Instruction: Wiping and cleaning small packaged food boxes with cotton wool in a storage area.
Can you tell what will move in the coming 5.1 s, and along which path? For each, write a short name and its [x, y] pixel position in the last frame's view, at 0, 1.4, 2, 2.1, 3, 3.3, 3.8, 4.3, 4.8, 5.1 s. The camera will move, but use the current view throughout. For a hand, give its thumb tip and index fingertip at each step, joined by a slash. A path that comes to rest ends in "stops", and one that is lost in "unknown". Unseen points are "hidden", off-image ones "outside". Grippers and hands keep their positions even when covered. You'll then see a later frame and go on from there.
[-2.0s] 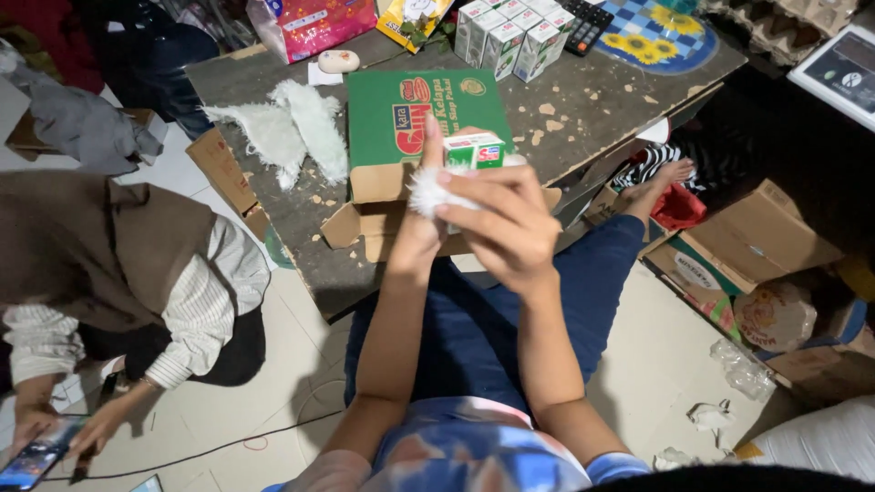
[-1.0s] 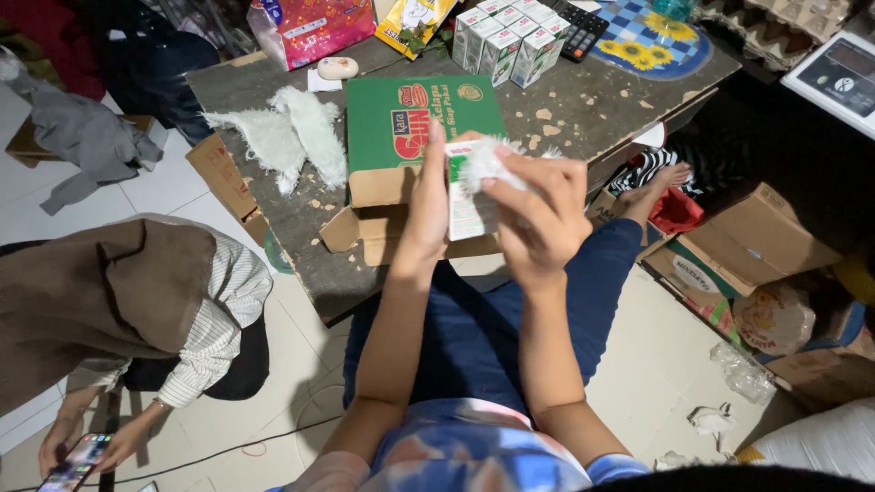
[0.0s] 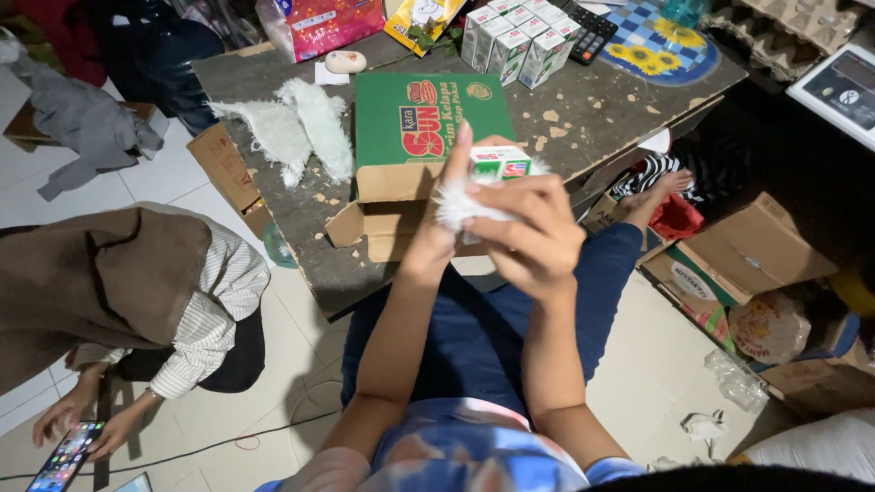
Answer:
small green and white carton: [495, 184] [485, 193] [502, 188] [487, 191] [492, 194] [488, 188] [489, 193] [503, 198] stops
white cotton wool wad: [462, 204] [506, 178] [480, 204] [502, 189] [530, 178] [493, 198] [513, 172] [488, 186] [480, 197] [499, 182]
left hand: [460, 126]/[521, 152] [450, 123]/[514, 147] [467, 131]/[529, 155] [453, 127]/[518, 148] [455, 123]/[516, 143] [447, 128]/[500, 143] [461, 129]/[505, 135] [465, 132]/[515, 151] [475, 134]/[531, 156] [477, 134]/[529, 153]
right hand: [474, 209]/[465, 221] [508, 189]/[491, 202] [494, 208]/[480, 223] [511, 199]/[496, 214] [544, 179]/[522, 197] [507, 197]/[496, 219] [520, 190]/[499, 197] [508, 201]/[485, 209] [499, 214]/[480, 220] [514, 201]/[493, 204]

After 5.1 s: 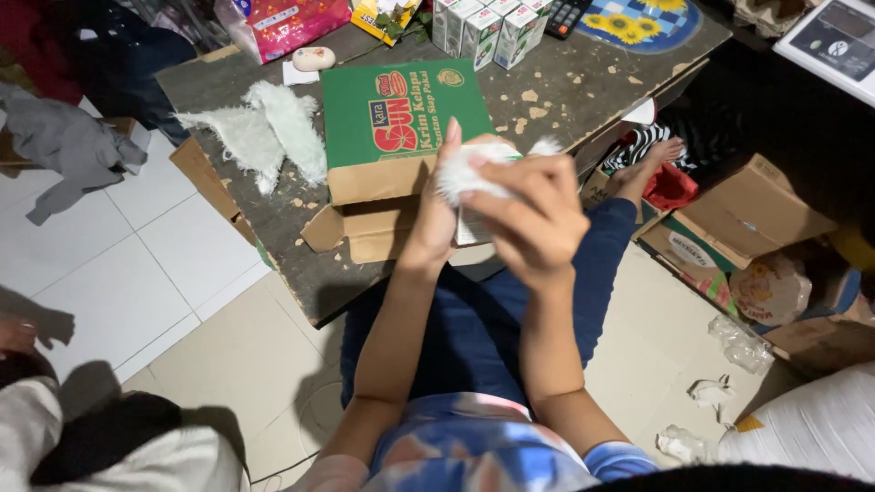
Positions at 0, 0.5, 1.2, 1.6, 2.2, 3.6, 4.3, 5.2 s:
small green and white carton: [483, 191] [487, 186] [476, 190] [472, 183] [453, 182] [441, 169] [430, 169] [421, 171]
white cotton wool wad: [465, 176] [452, 195] [460, 174] [446, 196] [453, 220] [489, 174] [462, 192] [468, 192]
left hand: [445, 128]/[502, 143] [446, 130]/[508, 149] [432, 128]/[488, 141] [424, 120]/[493, 138] [403, 119]/[462, 126] [387, 140]/[439, 123] [374, 144]/[428, 127] [370, 142]/[422, 125]
right hand: [482, 195]/[462, 199] [470, 211]/[454, 219] [467, 199]/[455, 205] [454, 214]/[447, 223] [464, 238]/[459, 243] [479, 196]/[472, 202] [463, 206]/[458, 203] [472, 200]/[476, 213]

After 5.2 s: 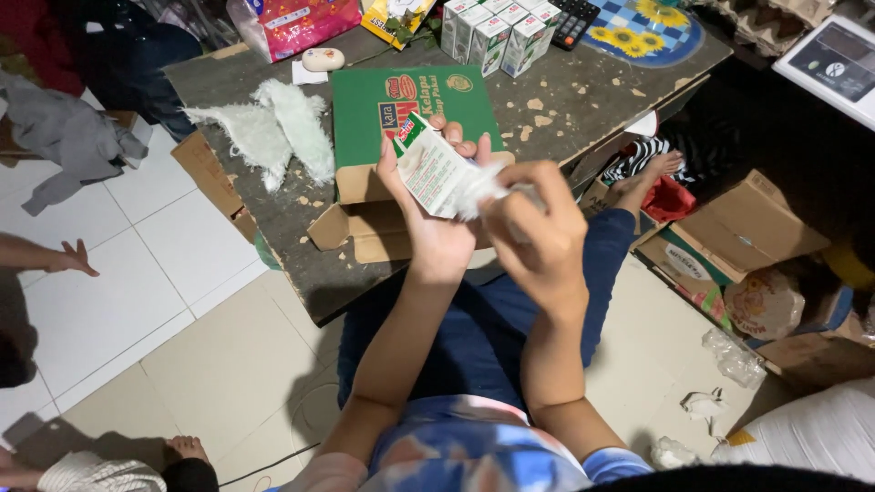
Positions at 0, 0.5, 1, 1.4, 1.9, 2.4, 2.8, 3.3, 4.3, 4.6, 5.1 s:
small green and white carton: [431, 169] [433, 167] [441, 166] [446, 164] [450, 170] [451, 170] [449, 172] [455, 172] [445, 165] stops
white cotton wool wad: [479, 191] [475, 202] [494, 181] [492, 184] [475, 210] [510, 181] [506, 189] [485, 207] [488, 207] [504, 183] [467, 212]
left hand: [381, 139]/[433, 124] [377, 139]/[432, 122] [389, 135]/[441, 123] [392, 132]/[443, 123] [396, 136]/[448, 126] [396, 137]/[452, 124] [396, 138]/[450, 125] [402, 135]/[456, 125] [389, 134]/[442, 123] stops
right hand: [482, 199]/[485, 212] [476, 206]/[480, 219] [493, 191]/[494, 206] [493, 196]/[494, 210] [483, 208]/[486, 223] [511, 193]/[507, 206] [509, 201]/[507, 210] [499, 209]/[502, 218] [488, 204]/[490, 213] [509, 195]/[507, 205] [481, 215]/[481, 223]

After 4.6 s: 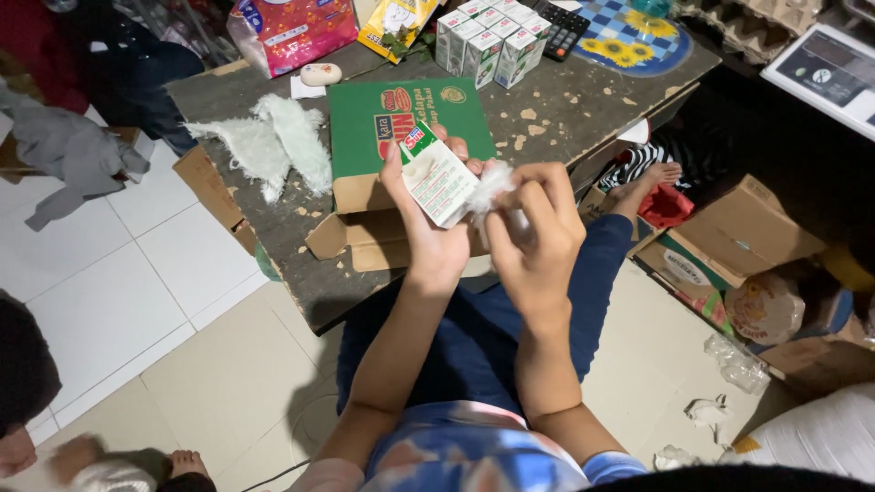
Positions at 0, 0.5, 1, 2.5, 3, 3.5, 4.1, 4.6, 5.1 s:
small green and white carton: [437, 176] [437, 178] [435, 179] [425, 187] [431, 186] [435, 184] [441, 182] [439, 176] [456, 178]
white cotton wool wad: [491, 190] [456, 220] [482, 193] [477, 195] [469, 220] [466, 222] [476, 224] [464, 214] [497, 190]
left hand: [381, 146]/[436, 135] [385, 145]/[435, 138] [383, 148]/[433, 135] [369, 166]/[416, 142] [370, 169]/[413, 142] [377, 167]/[420, 144] [386, 162]/[431, 136] [384, 155]/[429, 135] [406, 147]/[450, 131]
right hand: [496, 201]/[494, 211] [469, 223]/[469, 230] [487, 208]/[487, 216] [482, 208]/[480, 213] [474, 215]/[477, 216] [477, 219]/[476, 227] [479, 214]/[484, 219] [475, 217]/[475, 226] [505, 205]/[502, 210]

